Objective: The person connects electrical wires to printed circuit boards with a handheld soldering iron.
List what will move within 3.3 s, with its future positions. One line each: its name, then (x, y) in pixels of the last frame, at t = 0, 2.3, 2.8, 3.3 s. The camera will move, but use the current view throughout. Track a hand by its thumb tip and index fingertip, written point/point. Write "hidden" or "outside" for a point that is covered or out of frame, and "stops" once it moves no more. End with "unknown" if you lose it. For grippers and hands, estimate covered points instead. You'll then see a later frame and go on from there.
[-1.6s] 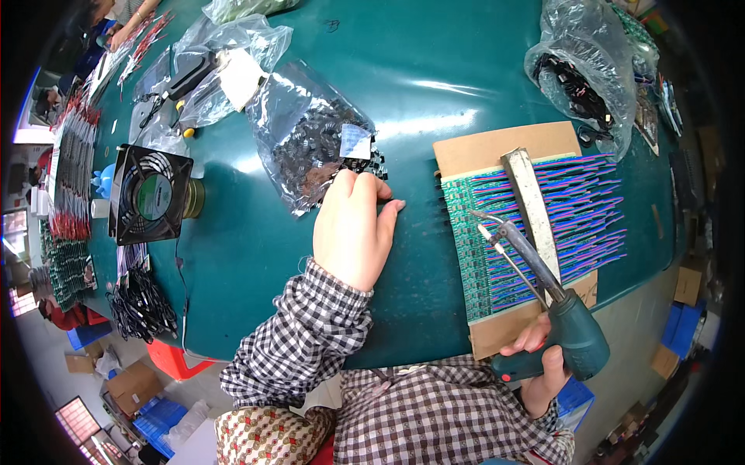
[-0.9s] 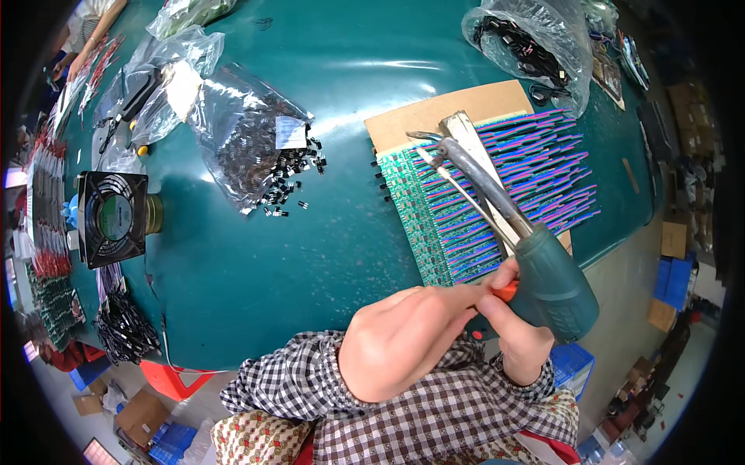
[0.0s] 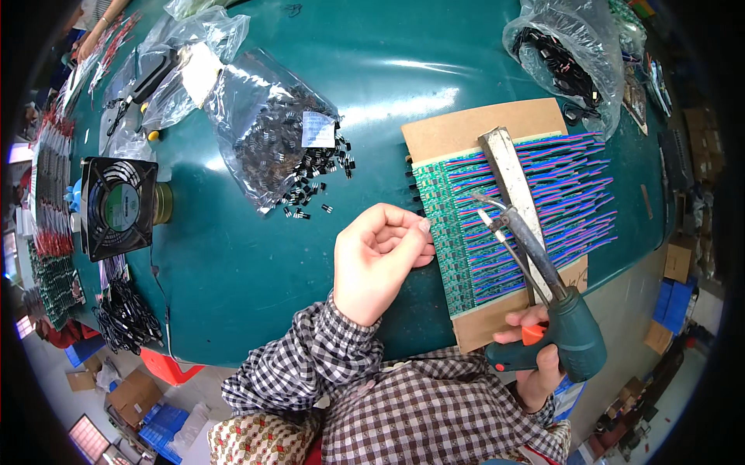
green soldering gun: (570, 325) (547, 335) stops
right hand: (554, 349)/(533, 309) (517, 357)/(509, 328) (518, 355)/(507, 335) (521, 354)/(510, 326)

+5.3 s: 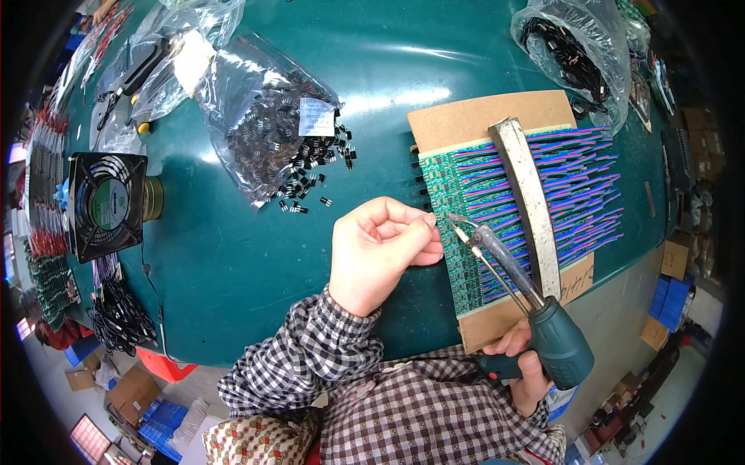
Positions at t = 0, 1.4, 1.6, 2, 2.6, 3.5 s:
green soldering gun: (554, 332) (570, 328) (574, 327) (572, 316) (568, 321) (558, 344)
small black three-legged component: hidden hidden hidden hidden (492, 336) (436, 233)
left hand: (427, 216)/(426, 218) (324, 209)/(319, 197) (339, 221)/(333, 212) (478, 363)/(505, 336) (475, 348)/(487, 330) (429, 230)/(428, 229)
right hand: (527, 354)/(511, 342) (552, 350)/(534, 319) (559, 351)/(540, 315) (501, 338)/(519, 314) (501, 336)/(519, 310) (536, 363)/(520, 332)

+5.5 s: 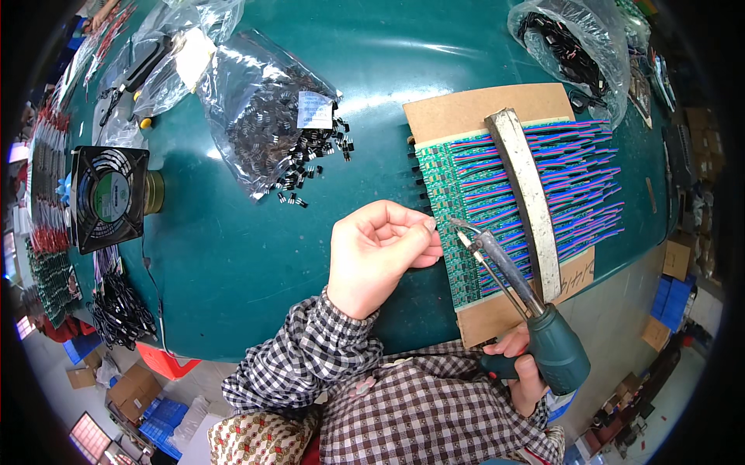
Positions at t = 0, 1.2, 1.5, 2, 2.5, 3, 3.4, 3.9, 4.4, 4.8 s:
green soldering gun: (553, 341) (567, 324) (574, 328) (571, 299) (572, 312) (584, 328) (565, 340) (553, 345) stops
small black three-legged component: hidden hidden hidden (493, 325) (493, 332) (439, 241) stops
right hand: (523, 358)/(507, 352) (545, 343)/(533, 308) (552, 350)/(534, 316) (505, 327)/(524, 281) (500, 334)/(523, 303) (552, 345)/(545, 311) (541, 360)/(525, 328) (523, 362)/(510, 342) (517, 360)/(509, 347) (515, 360)/(507, 346)

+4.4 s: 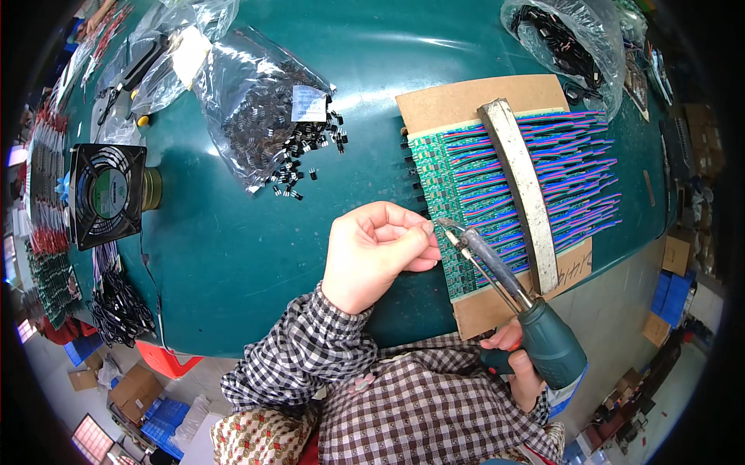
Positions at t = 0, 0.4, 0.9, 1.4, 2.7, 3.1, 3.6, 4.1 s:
green soldering gun: (548, 337) (546, 337) (546, 340) (552, 340) (573, 320) (568, 304) (568, 305) (572, 333)
small black three-legged component: hidden hidden hidden hidden (321, 228) (489, 324) (464, 281) (436, 236)
right hand: (514, 352)/(506, 339) (512, 352)/(504, 338) (511, 358)/(500, 347) (523, 356)/(507, 336) (551, 343)/(534, 304) (495, 324)/(514, 299) (500, 328)/(520, 286) (541, 350)/(537, 315)

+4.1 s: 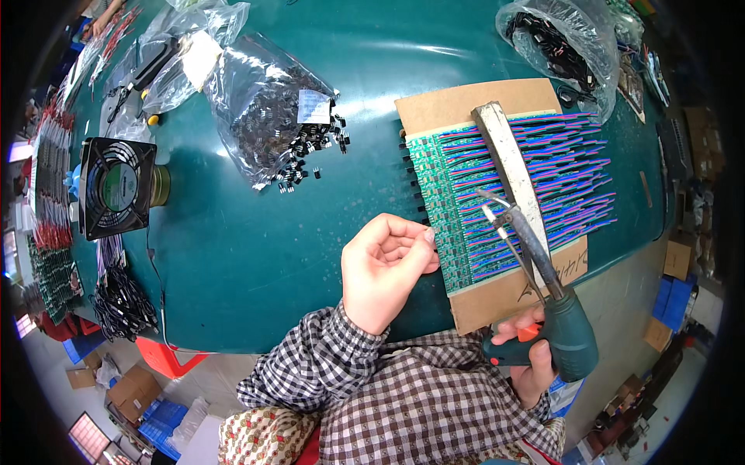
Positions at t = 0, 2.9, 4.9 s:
green soldering gun: (567, 327) (545, 344) (550, 343)
right hand: (537, 344)/(532, 311) (514, 359)/(502, 348) (521, 361)/(508, 341)

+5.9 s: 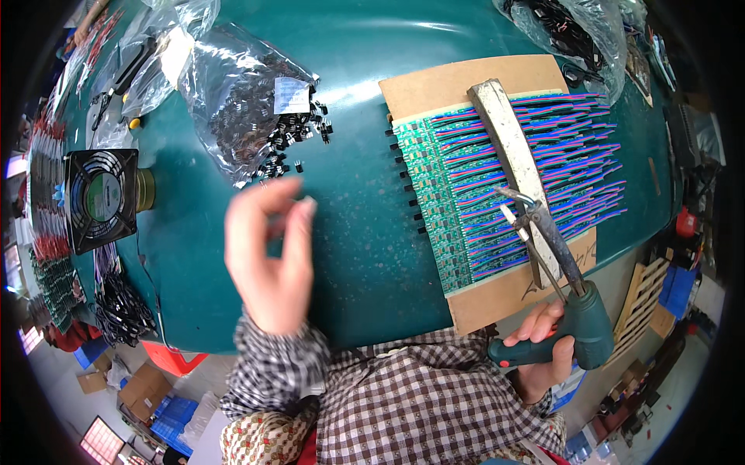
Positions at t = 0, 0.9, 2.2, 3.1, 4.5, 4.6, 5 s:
green soldering gun: (587, 317) (582, 314) (582, 312) (568, 313) (546, 349) stops
small black three-legged component: hidden hidden hidden (479, 323) hidden hidden (430, 240)
left hand: (307, 208)/(300, 195) (287, 207)/(276, 205) (463, 320)/(468, 312) (465, 334)/(470, 320) unknown
right hand: (570, 340)/(549, 304) (569, 337)/(550, 300) (543, 329)/(534, 302) (491, 332)/(517, 296) (505, 366)/(511, 342) (512, 364)/(507, 343) (510, 362)/(502, 345)

